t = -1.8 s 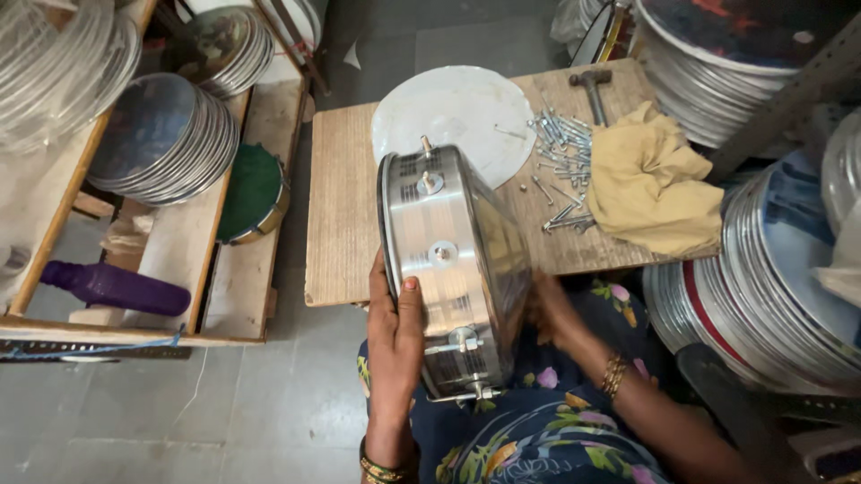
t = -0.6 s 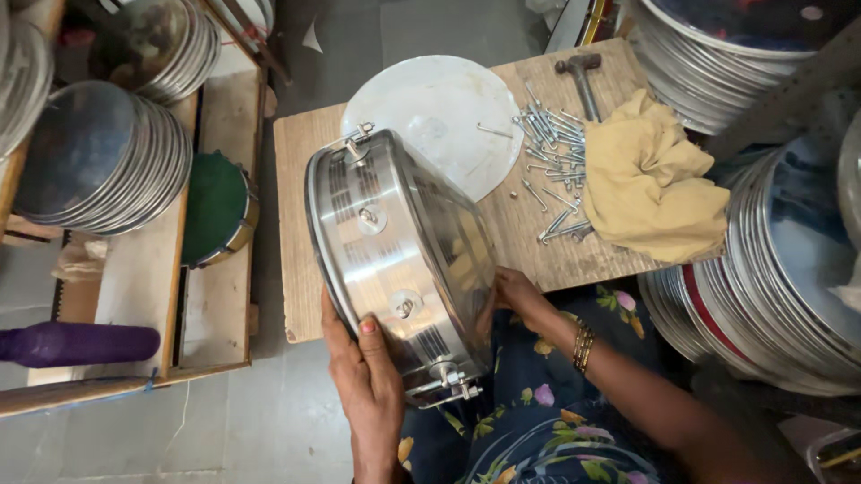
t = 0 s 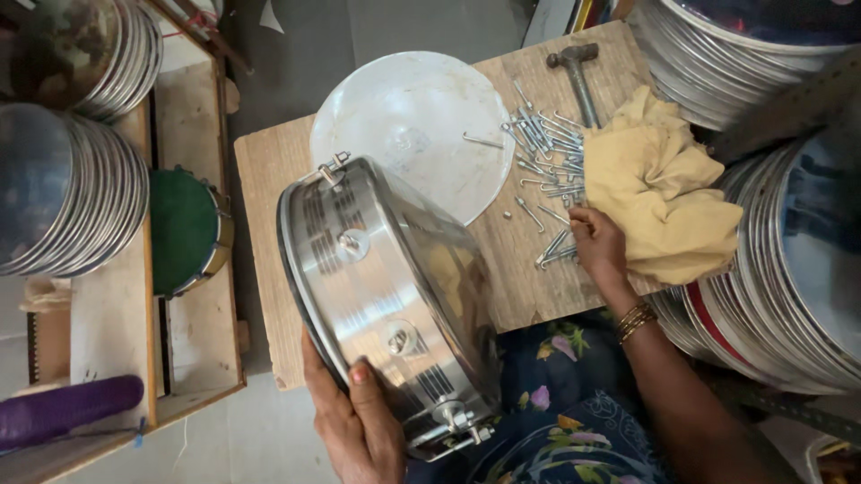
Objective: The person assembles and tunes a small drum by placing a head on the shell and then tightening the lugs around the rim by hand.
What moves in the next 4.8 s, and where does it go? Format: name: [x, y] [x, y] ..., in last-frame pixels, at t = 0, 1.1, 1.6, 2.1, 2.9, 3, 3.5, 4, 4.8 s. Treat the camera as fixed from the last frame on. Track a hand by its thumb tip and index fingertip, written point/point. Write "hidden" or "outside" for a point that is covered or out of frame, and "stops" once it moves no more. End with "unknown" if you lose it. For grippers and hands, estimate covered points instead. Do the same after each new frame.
small steel drum: [390, 302] [443, 361] [457, 379] [422, 328] [396, 322] [397, 326] [421, 344] [419, 346] [431, 339]
metal hooked tension rod: [556, 245] [562, 218] [446, 375] [396, 396] [404, 401] [404, 401] [415, 398] [418, 390] [428, 384]
left hand: [352, 361]/[304, 325] [414, 394]/[367, 343] [430, 389]/[385, 339] [427, 395]/[390, 353] [415, 403]/[359, 368] [416, 405]/[358, 371] [400, 406]/[356, 370] [402, 403]/[342, 376] [414, 400]/[354, 371]
right hand: [571, 223]/[570, 213] [566, 226]/[561, 215] [453, 390]/[446, 367] [431, 417]/[397, 381] [424, 401]/[426, 384] [423, 402]/[428, 380] [530, 207]/[526, 198] [512, 221]/[505, 211] [519, 224]/[513, 215]

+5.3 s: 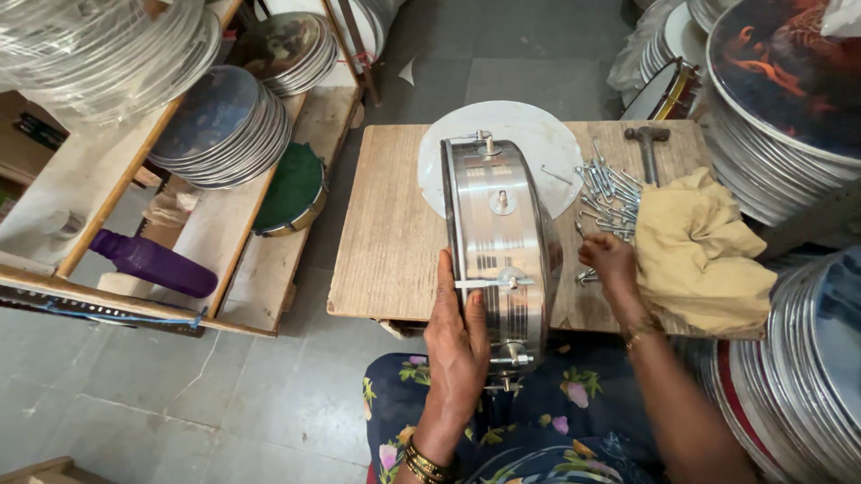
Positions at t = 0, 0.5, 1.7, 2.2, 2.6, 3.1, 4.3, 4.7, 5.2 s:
metal hooked tension rod: [490, 282] [492, 281] [490, 282] [489, 281] [495, 283] [503, 284] [509, 295] stops
small metal nut: hidden [542, 280] [527, 276] [526, 275] [527, 279] [536, 284] [541, 299] stops
left hand: [473, 293]/[440, 254] [475, 293]/[442, 258] [475, 293]/[440, 256] [473, 292]/[438, 256] [479, 293]/[445, 250] [485, 295]/[454, 250] [491, 301]/[461, 257] stops
right hand: [586, 241]/[584, 236] [554, 287]/[550, 270] [534, 280]/[539, 263] [528, 285]/[537, 263] [536, 278]/[542, 266] [544, 256]/[574, 207] [549, 297]/[556, 282] [571, 319]/[555, 298] [596, 350]/[570, 295]

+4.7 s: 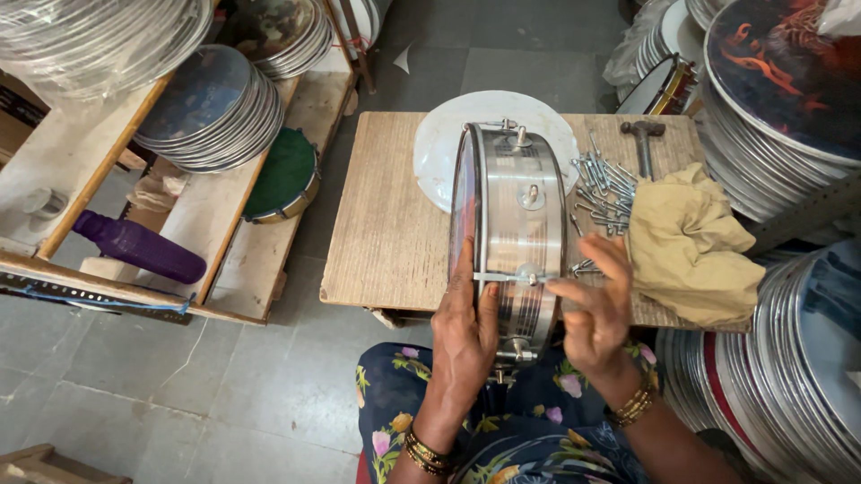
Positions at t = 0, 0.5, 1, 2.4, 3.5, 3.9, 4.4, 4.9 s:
small metal nut: [542, 280] [542, 283] [542, 285] [535, 287] [530, 282] [533, 286] [529, 290] [528, 291]
right hand: [573, 302]/[556, 281] [598, 333]/[572, 279] [596, 326]/[566, 274] [592, 327]/[550, 283] [534, 288]/[538, 270] [535, 294]/[543, 272] [529, 297]/[537, 281] [526, 298]/[537, 280]

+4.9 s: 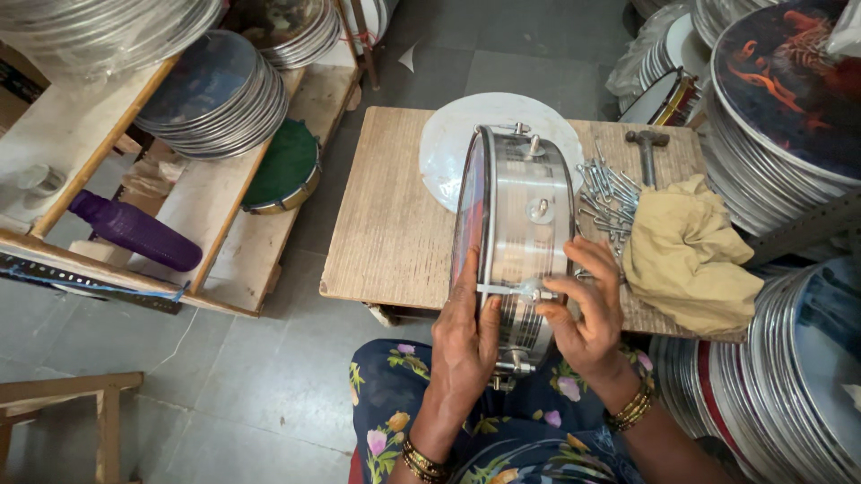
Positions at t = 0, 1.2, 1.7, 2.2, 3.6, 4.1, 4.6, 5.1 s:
small steel drum: [514, 247] [515, 257] [506, 259] [501, 252] [513, 201] [528, 257] [524, 283] [498, 252]
metal hooked tension rod: [513, 290] [504, 300] [506, 318] [502, 313] [506, 243] [530, 311] [517, 366] [482, 329]
small metal nut: [540, 294] [534, 303] [524, 319] [521, 316] [532, 242] [555, 310] [545, 369] [510, 330]
left hand: [494, 297]/[469, 248] [475, 296]/[440, 245] [480, 269]/[452, 224] [476, 267]/[450, 221] [478, 200]/[463, 161] [502, 259]/[479, 203] [505, 265]/[485, 216] [470, 232]/[455, 195]
right hand: [537, 301]/[549, 284] [528, 303]/[538, 291] [524, 315]/[529, 303] [518, 321]/[527, 303] [548, 238]/[547, 229] [568, 274]/[572, 264] [556, 294]/[560, 287] [559, 264]/[557, 254]

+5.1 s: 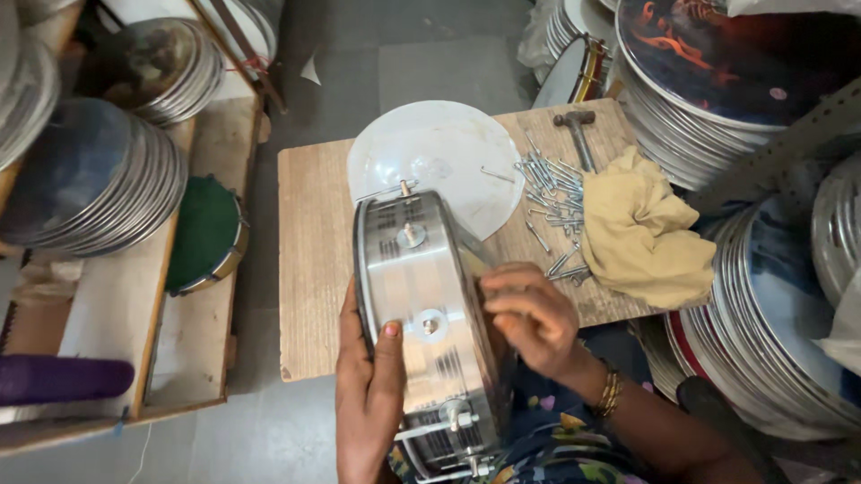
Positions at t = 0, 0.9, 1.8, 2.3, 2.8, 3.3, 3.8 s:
small steel drum: [430, 329] [415, 324] [421, 321] [423, 306] [424, 318] [415, 317] [417, 283]
metal hooked tension rod: [435, 428] [403, 408] [409, 387] [395, 398] [408, 395] [409, 352] [410, 262]
small metal nut: [464, 419] [435, 401] [437, 376] [428, 394] [435, 391] [438, 336] [435, 243]
left hand: [393, 322]/[369, 275] [364, 303]/[348, 257] [367, 288]/[346, 243] [365, 289]/[351, 246] [371, 291]/[358, 244] [356, 283]/[338, 245] [344, 218]/[335, 206]
right hand: [500, 314]/[495, 305] [618, 323]/[618, 328] [647, 323]/[648, 332] [654, 322]/[653, 330] [617, 359]/[632, 352] [596, 365]/[593, 366] [541, 379]/[542, 361]

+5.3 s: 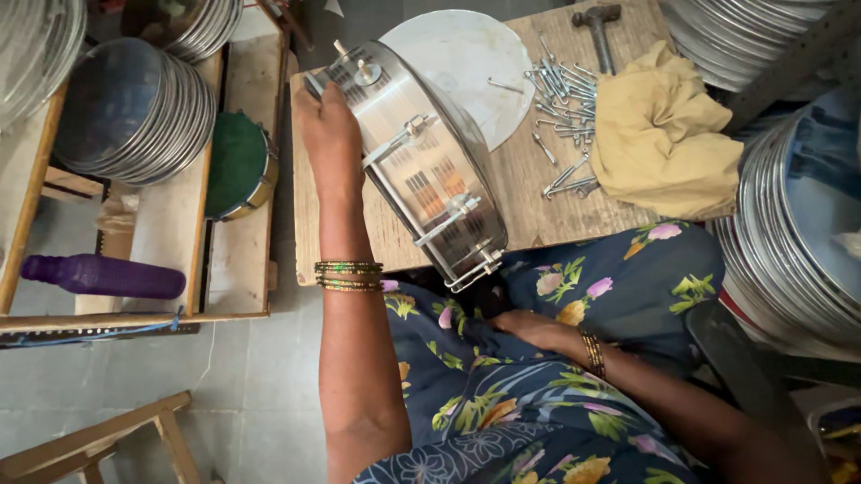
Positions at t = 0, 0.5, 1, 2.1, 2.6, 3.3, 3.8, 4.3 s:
small steel drum: [410, 161] [406, 186] [408, 190] [415, 209] [417, 210] [416, 218] [411, 223] [407, 233]
metal hooked tension rod: [396, 140] [392, 196] [406, 251] [438, 304] [444, 305] [442, 307] [435, 308] [432, 313]
small metal nut: [417, 122] [417, 179] [435, 237] [465, 296] [469, 295] [466, 295] [459, 296] [456, 300]
metal hooked tension rod: hidden hidden hidden hidden hidden [584, 172] [557, 119] [370, 198]
left hand: [329, 87]/[329, 88] [330, 125]/[314, 107] [347, 164]/[321, 132] [374, 232]/[338, 194] [378, 236]/[341, 201] [378, 235]/[339, 195] [371, 233]/[334, 193] [371, 240]/[334, 200]
right hand: [494, 344]/[492, 338] [496, 334]/[495, 325] [519, 286]/[515, 271] [570, 166]/[569, 157] [575, 175]/[578, 174] [574, 176]/[575, 175] [561, 120]/[548, 114] [386, 212]/[343, 173]

